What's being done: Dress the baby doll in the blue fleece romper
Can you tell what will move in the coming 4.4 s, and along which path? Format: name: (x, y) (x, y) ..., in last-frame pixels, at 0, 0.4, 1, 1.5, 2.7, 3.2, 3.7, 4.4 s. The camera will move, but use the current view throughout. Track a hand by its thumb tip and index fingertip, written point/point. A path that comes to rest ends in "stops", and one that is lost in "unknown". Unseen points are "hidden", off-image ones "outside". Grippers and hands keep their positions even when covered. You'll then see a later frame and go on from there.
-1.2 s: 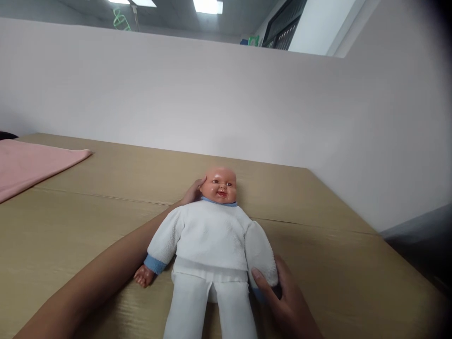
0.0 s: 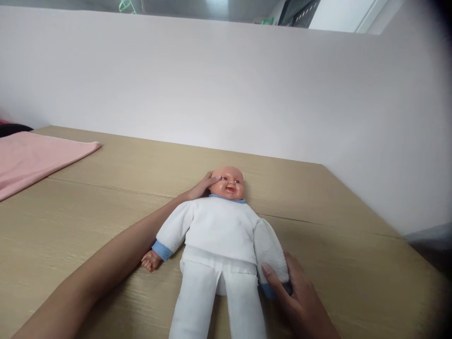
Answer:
baby doll in white outfit: (220, 247) (220, 248) (220, 247) (218, 245) (218, 301) stops
right hand: (265, 263)/(264, 250) (265, 264)/(264, 251) (265, 264)/(263, 252) (265, 259)/(275, 234) outside outside outside unknown

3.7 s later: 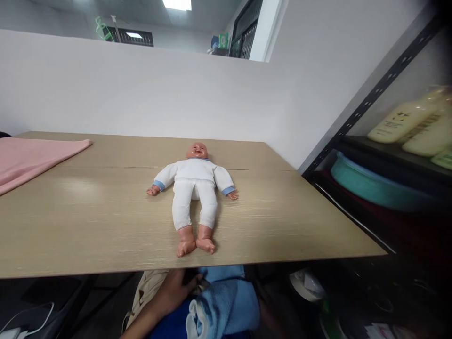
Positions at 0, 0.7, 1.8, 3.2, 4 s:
blue fleece romper: (222, 306) (225, 310) (222, 293) (205, 241) (204, 233)
left hand: (201, 275)/(199, 263) (231, 261)/(229, 252) (222, 264)/(228, 237) (184, 253)/(184, 235) (183, 251)/(203, 236)
right hand: (251, 280)/(245, 274) (235, 242)/(229, 226) (248, 183)/(234, 196) (205, 218)/(194, 194) (216, 241)/(199, 230)

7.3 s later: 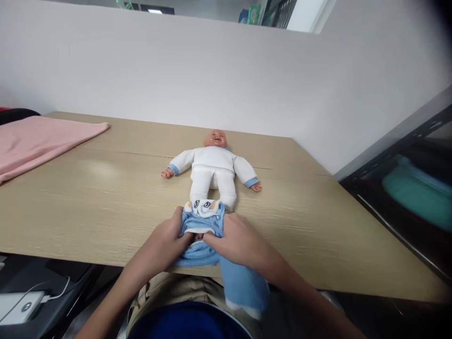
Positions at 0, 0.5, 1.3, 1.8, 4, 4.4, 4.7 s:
blue fleece romper: (210, 235) (211, 233) (215, 216) (219, 220) (221, 217) (221, 218) (224, 229)
left hand: (191, 229)/(189, 220) (191, 230)/(194, 213) (191, 213)/(193, 205) (193, 181)/(189, 186) (233, 204)/(228, 208) unknown

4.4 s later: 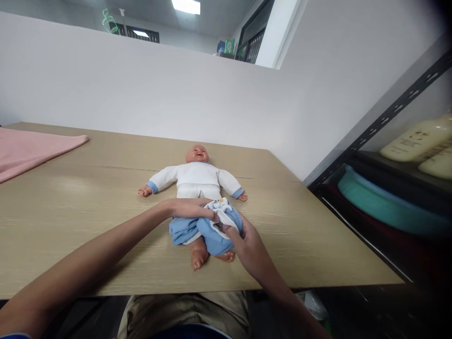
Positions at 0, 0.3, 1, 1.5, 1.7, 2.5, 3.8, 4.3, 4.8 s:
blue fleece romper: (207, 229) (210, 240) (208, 239) (214, 244) (215, 247) (212, 238) (201, 233) stops
right hand: (221, 224)/(218, 215) (211, 246)/(215, 229) (218, 240)/(216, 231) (228, 254)/(233, 242) (235, 258)/(236, 247) (220, 242)/(234, 225) (226, 248)/(223, 219) (231, 232)/(227, 216) (227, 229)/(225, 222)

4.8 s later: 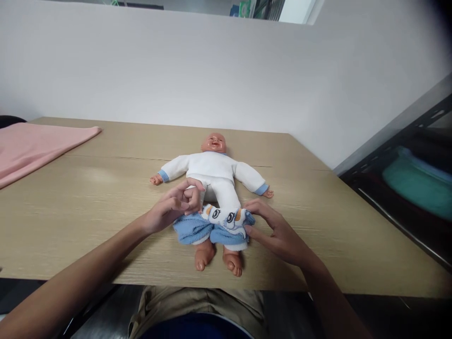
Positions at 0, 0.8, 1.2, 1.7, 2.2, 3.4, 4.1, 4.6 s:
left hand: (190, 205)/(203, 192) (197, 212)/(204, 204) (195, 214)/(204, 201) (196, 215)/(205, 202) (197, 215)/(205, 207) (186, 198)/(194, 184) (182, 225)/(183, 213) (191, 215)/(190, 213)
right hand: (244, 225)/(241, 218) (242, 223)/(239, 220) (242, 223)/(238, 220) (241, 223)/(237, 219) (242, 223)/(238, 220) (242, 223)/(239, 220) (235, 204)/(235, 205) (232, 200)/(230, 200)

